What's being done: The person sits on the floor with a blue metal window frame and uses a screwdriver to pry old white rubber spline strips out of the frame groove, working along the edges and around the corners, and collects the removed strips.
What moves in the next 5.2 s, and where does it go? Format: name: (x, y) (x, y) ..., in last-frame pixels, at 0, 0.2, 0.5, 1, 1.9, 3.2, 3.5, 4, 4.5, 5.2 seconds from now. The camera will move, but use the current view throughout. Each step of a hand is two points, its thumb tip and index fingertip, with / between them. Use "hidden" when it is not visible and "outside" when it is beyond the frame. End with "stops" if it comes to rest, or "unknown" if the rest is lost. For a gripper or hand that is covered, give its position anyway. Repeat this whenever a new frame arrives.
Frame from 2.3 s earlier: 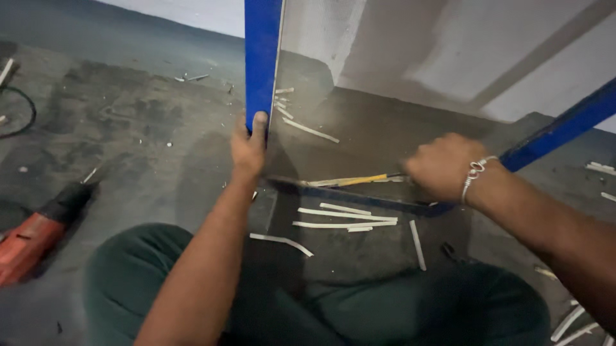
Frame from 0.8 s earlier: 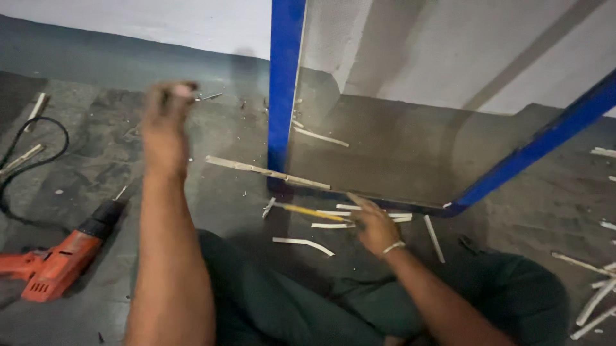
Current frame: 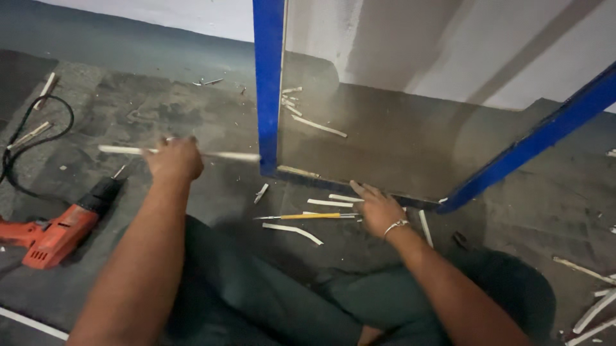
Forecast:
blue metal window frame with mesh: (404, 96) (400, 98) (396, 98) (388, 100) (381, 99) (391, 88) (393, 84) (393, 84) (415, 83) (453, 99)
long yellow screwdriver with green handle: (332, 216) (352, 207) (398, 201) (395, 203) (396, 210) (389, 192) (397, 191) (388, 197) (393, 187) (408, 191)
long dirty white spline strip: (180, 153) (155, 168) stops
left hand: (197, 153)/(197, 132) (259, 165)/(237, 136) (281, 166)/(269, 152) (278, 171)/(267, 157) (280, 177)/(268, 167) (271, 171)/(258, 163) (279, 166)/(268, 156) (273, 172)/(263, 158) (303, 169)/(285, 161) (312, 172)/(309, 159)
right hand: (374, 215)/(364, 208) (395, 213)/(394, 209) (432, 220)/(440, 213) (447, 220)/(440, 212) (441, 218)/(415, 204) (446, 211)/(421, 196) (438, 208)/(419, 195) (428, 213)/(405, 192) (452, 196)/(438, 187) (453, 199)/(486, 208)

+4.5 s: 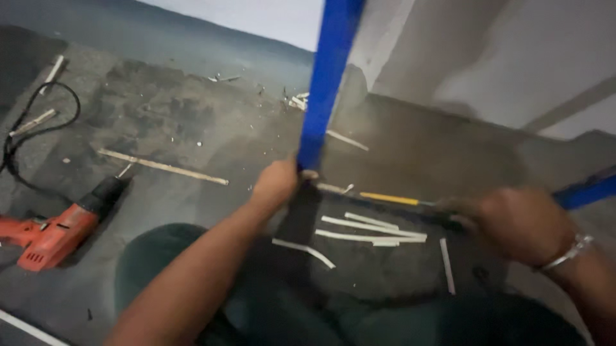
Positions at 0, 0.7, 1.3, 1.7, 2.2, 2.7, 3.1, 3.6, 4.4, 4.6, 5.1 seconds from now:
blue metal window frame with mesh: (452, 101) (492, 119) (498, 121) (501, 120) (501, 121) (502, 120) (498, 130) stops
long yellow screwdriver with green handle: (409, 202) (426, 209) (422, 205) (425, 204) (423, 206) (422, 206) (385, 164) (387, 161) (372, 157) (363, 158) (361, 157)
left hand: (315, 172)/(298, 161) (324, 174)/(322, 160) (335, 176)/(329, 158) (336, 175)/(332, 158) (336, 174)/(331, 157) (336, 173)/(332, 157) (384, 197)/(379, 171) (396, 169)/(396, 161) (380, 162)/(378, 155) (373, 166)/(370, 157) (372, 166)/(370, 155)
right hand: (474, 219)/(458, 206) (476, 224)/(510, 237) (460, 217)/(474, 223) (469, 216)/(471, 211) (470, 216)/(470, 212) (451, 207)/(463, 218) (388, 140)/(403, 134) (373, 91)/(396, 75) (351, 100)/(360, 99) (350, 108)/(360, 115) (348, 111)/(363, 107)

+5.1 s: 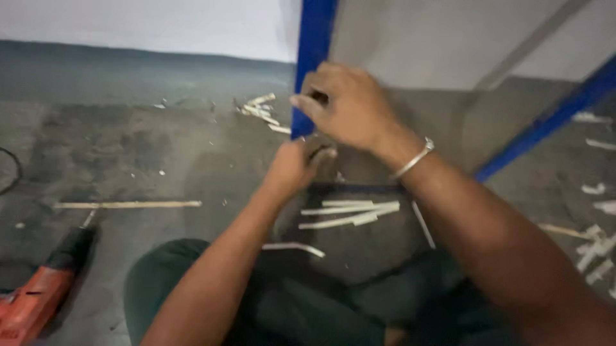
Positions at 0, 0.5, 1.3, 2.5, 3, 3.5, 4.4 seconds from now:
blue metal window frame with mesh: (428, 91) (418, 102) (415, 100) (370, 92) (354, 92) (358, 93) (360, 95)
long yellow screwdriver with green handle: (322, 147) (332, 218) (362, 231) (510, 145) (495, 141) (503, 149) (373, 193)
short dirty white spline piece: (324, 180) (324, 180) (324, 180) hidden hidden (292, 199) hidden
left hand: (335, 153)/(331, 143) (301, 131)/(297, 129) (298, 130)/(293, 121) (332, 180)/(327, 182) (310, 190)/(310, 187) (336, 211)/(330, 194) (341, 206)/(341, 198)
right hand: (298, 106)/(311, 100) (318, 257)/(319, 263) (375, 266)/(375, 257) (473, 148)/(468, 149) (459, 152)/(464, 151) (470, 150)/(464, 152) (359, 198)/(350, 199)

